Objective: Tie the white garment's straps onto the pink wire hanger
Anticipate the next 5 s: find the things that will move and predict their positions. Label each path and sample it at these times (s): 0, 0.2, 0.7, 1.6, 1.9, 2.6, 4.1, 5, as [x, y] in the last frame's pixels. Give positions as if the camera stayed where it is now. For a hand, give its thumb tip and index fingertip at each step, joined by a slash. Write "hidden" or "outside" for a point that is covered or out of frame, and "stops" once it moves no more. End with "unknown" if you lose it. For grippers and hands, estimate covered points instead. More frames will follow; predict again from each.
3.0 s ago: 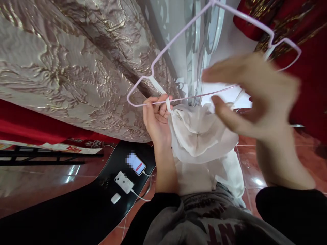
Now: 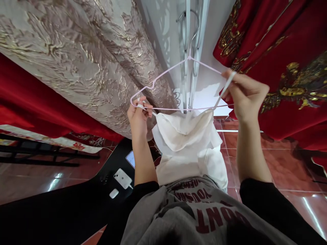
white strappy garment: [188, 144] [190, 143] [187, 143] [186, 142] [190, 141] [190, 141] [191, 139] [181, 139]
left hand: [141, 97]/[145, 100] [143, 97]/[146, 99] [156, 109]/[154, 104] [142, 102]/[152, 105] [146, 100]/[154, 108] [151, 100]/[158, 109] [166, 112]/[169, 114] [134, 109]/[133, 104]
right hand: [228, 81]/[226, 74] [261, 78]/[273, 66] [197, 105]/[189, 95] [189, 110]/[181, 101] [236, 103]/[244, 95] [203, 103]/[198, 103] [194, 118]/[190, 108] [192, 120]/[187, 109]

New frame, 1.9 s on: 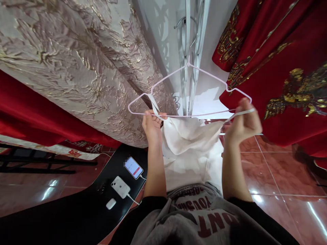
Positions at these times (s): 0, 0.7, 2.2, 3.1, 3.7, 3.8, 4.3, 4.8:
pink wire hanger: [189, 93] [193, 92] [196, 92] [193, 92] [183, 93] [182, 93] [184, 93] [197, 93]
white strappy garment: [192, 150] [192, 150] [192, 148] [182, 147] [193, 146] [193, 145] [196, 144] [200, 146]
left hand: [145, 107]/[154, 115] [150, 107]/[157, 116] [166, 120]/[169, 121] [132, 116]/[131, 112] [165, 115]/[168, 118] [165, 115]/[168, 118] [166, 115]/[169, 119] [171, 115]/[173, 119]
right hand: [239, 110]/[246, 101] [205, 110]/[199, 110] [195, 125]/[190, 115] [193, 127]/[188, 116] [218, 113]/[223, 99] [218, 110]/[221, 100] [226, 91]/[221, 83] [258, 118]/[266, 109]

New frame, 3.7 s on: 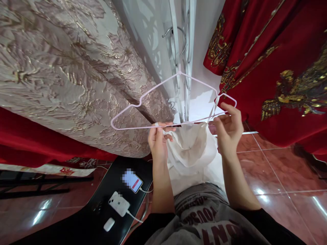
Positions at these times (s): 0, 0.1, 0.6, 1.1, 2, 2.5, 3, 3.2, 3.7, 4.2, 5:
pink wire hanger: [178, 101] [176, 101] [179, 100] [191, 100] [187, 99] [188, 99] [187, 98] stops
white strappy garment: [192, 155] [193, 154] [195, 154] [200, 155] [189, 153] [184, 154] [188, 154] [192, 151] [188, 151] [192, 149] [181, 152]
left hand: [161, 126]/[164, 127] [161, 125]/[164, 127] [162, 125]/[165, 128] [167, 125]/[169, 128] [157, 128]/[157, 122] [148, 114]/[144, 105] [140, 121]/[146, 122] [139, 120]/[146, 125] [140, 116]/[146, 123] [168, 127]/[166, 126] [126, 127]/[126, 119]
right hand: [215, 118]/[218, 105] [215, 115]/[217, 105] [221, 96]/[215, 89] [256, 121]/[263, 111] [199, 122]/[192, 124] [199, 122]/[193, 123] [196, 123]/[189, 116] [235, 109]/[245, 94] [230, 99]/[225, 97] [190, 121]/[186, 117] [190, 126]/[185, 119]

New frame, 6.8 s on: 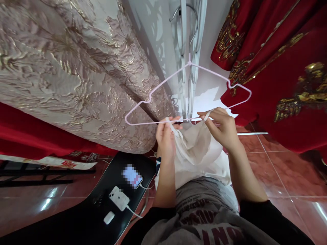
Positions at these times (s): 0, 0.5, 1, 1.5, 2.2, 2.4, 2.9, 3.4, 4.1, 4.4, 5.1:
pink wire hanger: [189, 94] [192, 93] [191, 92] [186, 93] [195, 88] [193, 90] [179, 94] [177, 94] [189, 93] [186, 93] [195, 92]
white strappy garment: [198, 151] [187, 152] [191, 153] [201, 148] [194, 151] [191, 151] [187, 154] [193, 151] [198, 151] [186, 151] [187, 152]
left hand: [168, 121]/[171, 119] [143, 104]/[142, 94] [145, 115]/[150, 116] [141, 117]/[148, 122] [164, 124]/[164, 123] [161, 123]/[159, 124] [148, 120]/[155, 117] [156, 119]/[162, 122] [163, 119]/[168, 123] [151, 125]/[151, 120] [126, 120]/[121, 110]
right hand: [206, 116]/[202, 107] [198, 122]/[194, 116] [200, 123]/[195, 116] [236, 94]/[235, 93] [194, 119]/[191, 110] [196, 121]/[192, 116] [184, 135]/[179, 127] [213, 113]/[213, 115] [224, 125]/[222, 116] [201, 121]/[193, 118] [212, 118]/[203, 119]

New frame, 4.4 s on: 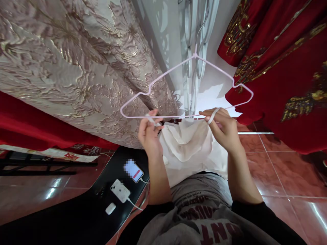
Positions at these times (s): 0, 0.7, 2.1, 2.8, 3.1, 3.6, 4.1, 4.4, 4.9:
pink wire hanger: [191, 88] [201, 88] [192, 88] [196, 84] [198, 85] [198, 86] [186, 88] [188, 87] [184, 88]
white strappy garment: [189, 148] [189, 150] [202, 148] [192, 147] [189, 147] [192, 149] [186, 149] [194, 146] [194, 149]
left hand: [154, 121]/[154, 116] [129, 114]/[123, 104] [139, 110]/[145, 114] [155, 114]/[159, 114] [165, 121]/[163, 118] [154, 127]/[163, 120] [151, 117]/[159, 115] [155, 113]/[162, 117] [147, 111]/[156, 116]
right hand: [205, 118]/[197, 115] [217, 116]/[208, 117] [245, 97]/[249, 88] [197, 118]/[193, 108] [195, 120]/[191, 111] [199, 123]/[193, 113] [190, 128]/[184, 116] [224, 117]/[228, 110] [233, 108]/[231, 100]

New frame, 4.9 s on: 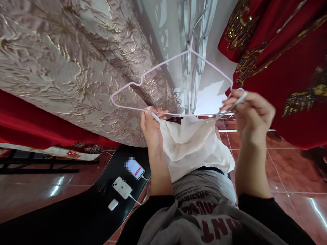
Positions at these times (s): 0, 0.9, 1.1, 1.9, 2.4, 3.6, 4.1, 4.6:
pink wire hanger: [184, 84] [200, 82] [200, 82] [202, 82] [195, 83] [194, 86] [202, 82] [190, 83]
white strappy garment: [194, 146] [189, 145] [186, 145] [193, 145] [192, 144] [193, 146] [183, 143] [187, 143]
left hand: [147, 108]/[156, 113] [141, 116]/[137, 110] [132, 107]/[124, 100] [144, 112]/[148, 114] [136, 102]/[137, 107] [128, 109]/[152, 116] [97, 102]/[122, 91] [157, 109]/[165, 111]
right hand: [234, 104]/[232, 96] [205, 107]/[199, 107] [207, 109]/[201, 107] [230, 108]/[230, 99] [237, 81]/[237, 88] [198, 117]/[193, 116] [200, 117]/[195, 116] [195, 120]/[192, 110]

